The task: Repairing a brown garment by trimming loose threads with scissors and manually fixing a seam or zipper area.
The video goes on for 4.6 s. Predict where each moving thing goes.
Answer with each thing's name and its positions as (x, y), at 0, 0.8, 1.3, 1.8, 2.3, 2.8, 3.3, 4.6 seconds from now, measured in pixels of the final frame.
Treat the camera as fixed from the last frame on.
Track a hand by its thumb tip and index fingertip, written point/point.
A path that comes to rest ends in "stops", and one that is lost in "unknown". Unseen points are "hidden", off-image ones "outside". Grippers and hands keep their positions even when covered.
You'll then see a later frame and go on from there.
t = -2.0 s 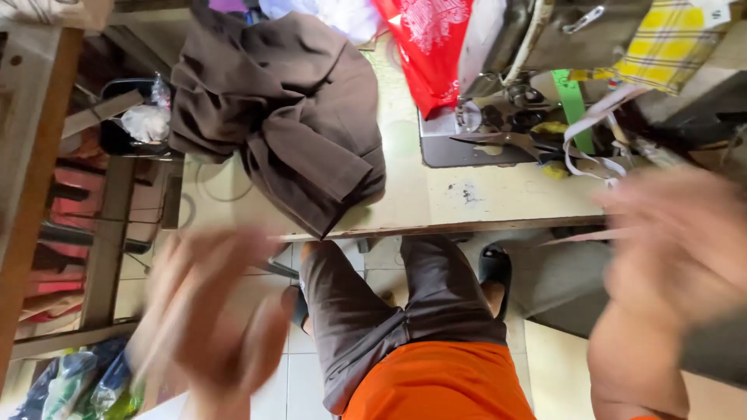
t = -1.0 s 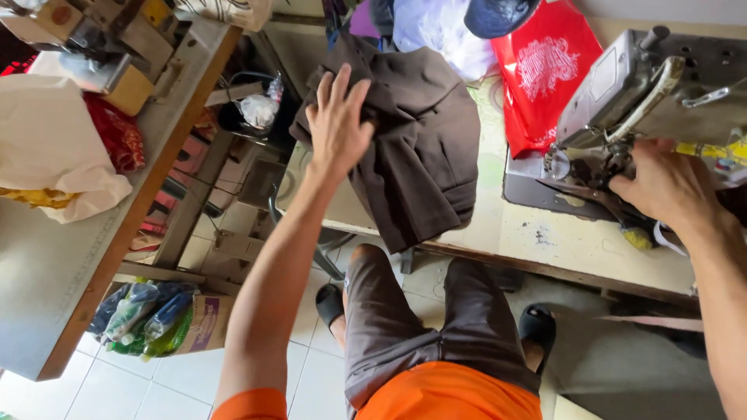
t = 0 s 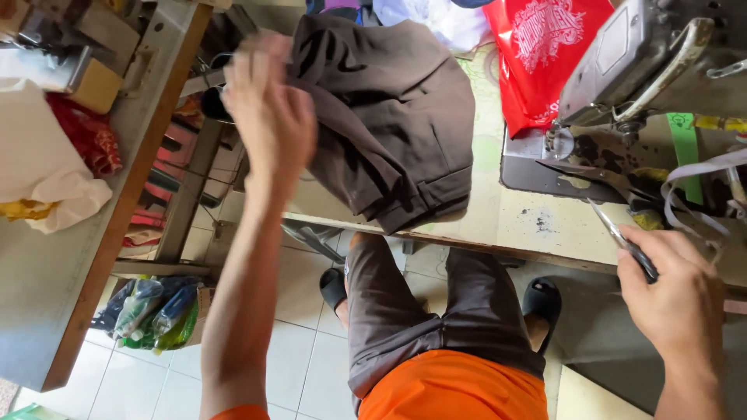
brown trousers: (385, 117) (376, 144) (368, 140) (370, 146) (403, 154) (403, 154) (403, 154) (407, 142)
small black-handled scissors: (627, 245) (613, 284) (533, 253) (566, 191) (615, 246) (460, 184) (496, 216) (497, 192)
left hand: (279, 93)/(284, 38) (416, 81)/(422, 78) (388, 142)/(378, 88) (302, 134)/(331, 86) (369, 52)/(355, 21) (382, 150)/(398, 124) (359, 131)/(322, 99) (407, 169)/(388, 120)
right hand: (629, 255)/(624, 229) (605, 291)/(614, 274) (495, 266)/(511, 245) (527, 181)/(554, 167) (630, 228)/(618, 232) (464, 190)/(468, 188) (495, 223)/(485, 197) (476, 217)/(483, 208)

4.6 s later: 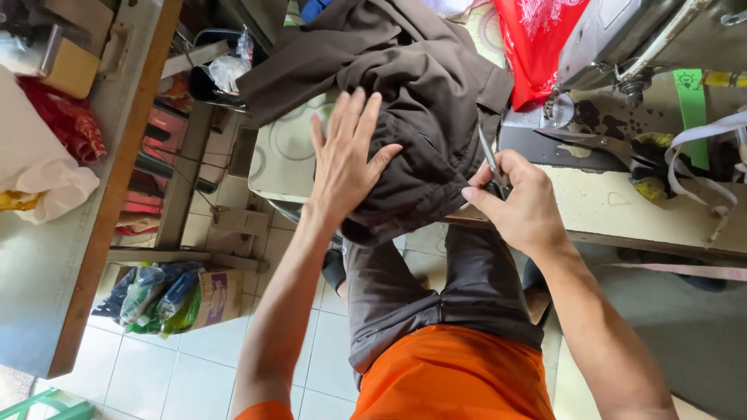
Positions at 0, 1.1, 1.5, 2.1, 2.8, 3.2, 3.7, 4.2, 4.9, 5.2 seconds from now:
brown trousers: (397, 117) (401, 107) (401, 103) (399, 103) (403, 108) (402, 101) (406, 94) (402, 87) (401, 105) (399, 103)
small black-handled scissors: (494, 167) (497, 158) (527, 167) (447, 173) (516, 173) (518, 177) (545, 191) (523, 179) (528, 179) (461, 208)
left hand: (398, 145)/(376, 93) (437, 175)/(438, 167) (427, 175)/(429, 167) (428, 193)/(432, 191) (396, 206)/(389, 203) (392, 153)/(387, 148) (401, 74)/(402, 73) (403, 103)/(389, 91) (462, 247)/(451, 199) (393, 149)/(369, 127)
right hand: (472, 193)/(478, 183) (459, 170)/(479, 168) (477, 169)/(510, 169) (450, 167)/(448, 174) (517, 178)/(535, 187) (522, 179)/(530, 171) (575, 147)/(582, 136) (518, 201)/(530, 170) (543, 184)/(539, 184) (447, 216)/(458, 209)

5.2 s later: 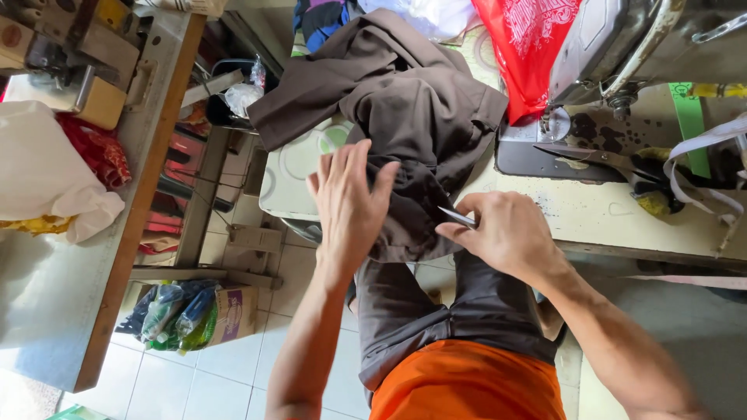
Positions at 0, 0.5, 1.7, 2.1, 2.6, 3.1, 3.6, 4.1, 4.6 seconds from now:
small black-handled scissors: (465, 220) (487, 174) (473, 54) (462, 64) (446, 76) (440, 84) stops
left hand: (393, 166)/(370, 146) (380, 104)/(373, 97) (406, 28)/outside (418, 54)/(403, 62) (416, 43)/(407, 63) stops
right hand: (449, 228)/(460, 221) (452, 165)/(460, 161) (447, 33)/(444, 44) (440, 52)/(466, 43) (452, 65)/(453, 80) (441, 74)/(444, 85) stops

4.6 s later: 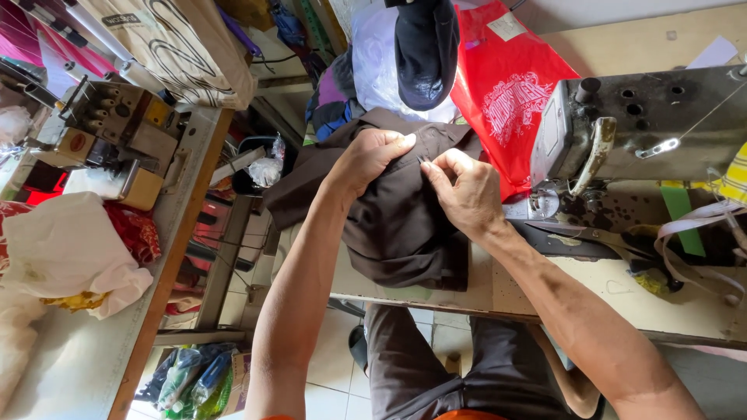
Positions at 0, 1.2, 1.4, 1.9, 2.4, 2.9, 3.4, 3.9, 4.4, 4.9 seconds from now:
small black-handled scissors: (430, 167) (459, 147) (453, 153) (433, 169) (434, 169) (433, 169) (439, 163) (431, 168) (441, 161) (432, 165)
right hand: (429, 165)/(432, 173) (453, 144)/(448, 156) (450, 145)/(440, 155) (438, 172)/(438, 174) (441, 173)/(440, 174) (433, 165)/(427, 171) (436, 162)/(431, 171) (426, 170)/(428, 183) (438, 157)/(435, 174) (435, 165)/(433, 182)

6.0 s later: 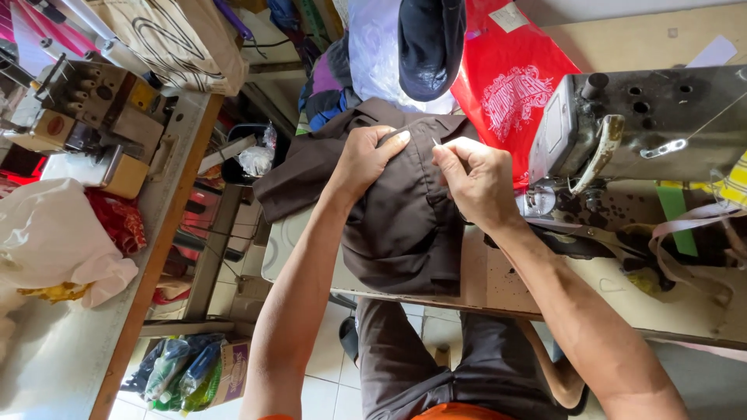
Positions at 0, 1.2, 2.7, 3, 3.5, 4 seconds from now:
small black-handled scissors: (439, 149) hidden (418, 167) stops
left hand: (403, 135)/(401, 146) (406, 133)/(400, 153) (411, 154)/(401, 160) (410, 154)/(406, 159) stops
right hand: (436, 145)/(432, 167) (431, 157)/(438, 163) (420, 171)/(419, 169) (420, 171)/(418, 170) (420, 169)/(420, 169) (417, 171)/(417, 175)

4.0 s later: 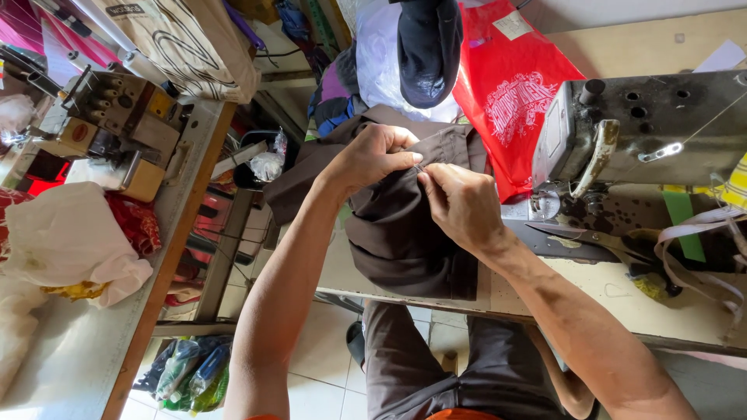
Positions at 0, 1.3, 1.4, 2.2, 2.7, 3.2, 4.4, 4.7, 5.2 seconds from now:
small black-handled scissors: (423, 170) (428, 171) (428, 172) (434, 171) (427, 171) (428, 169) (428, 170) (445, 152) (431, 166)
left hand: (420, 161)/(418, 164) (419, 164)/(414, 165) (421, 166)/(417, 167) (412, 162)/(408, 162) (415, 164)/(413, 163) (419, 166)/(416, 164) (421, 161)/(419, 157) (397, 155)/(398, 150) (411, 152)/(411, 146)
right hand: (424, 176)/(424, 179) (430, 177)/(430, 178) (429, 176)/(428, 178) (434, 172)/(430, 174) (432, 175)/(429, 174) (433, 173)/(430, 173) (426, 170)/(427, 175) (446, 152)/(448, 158) (432, 168)/(430, 168)

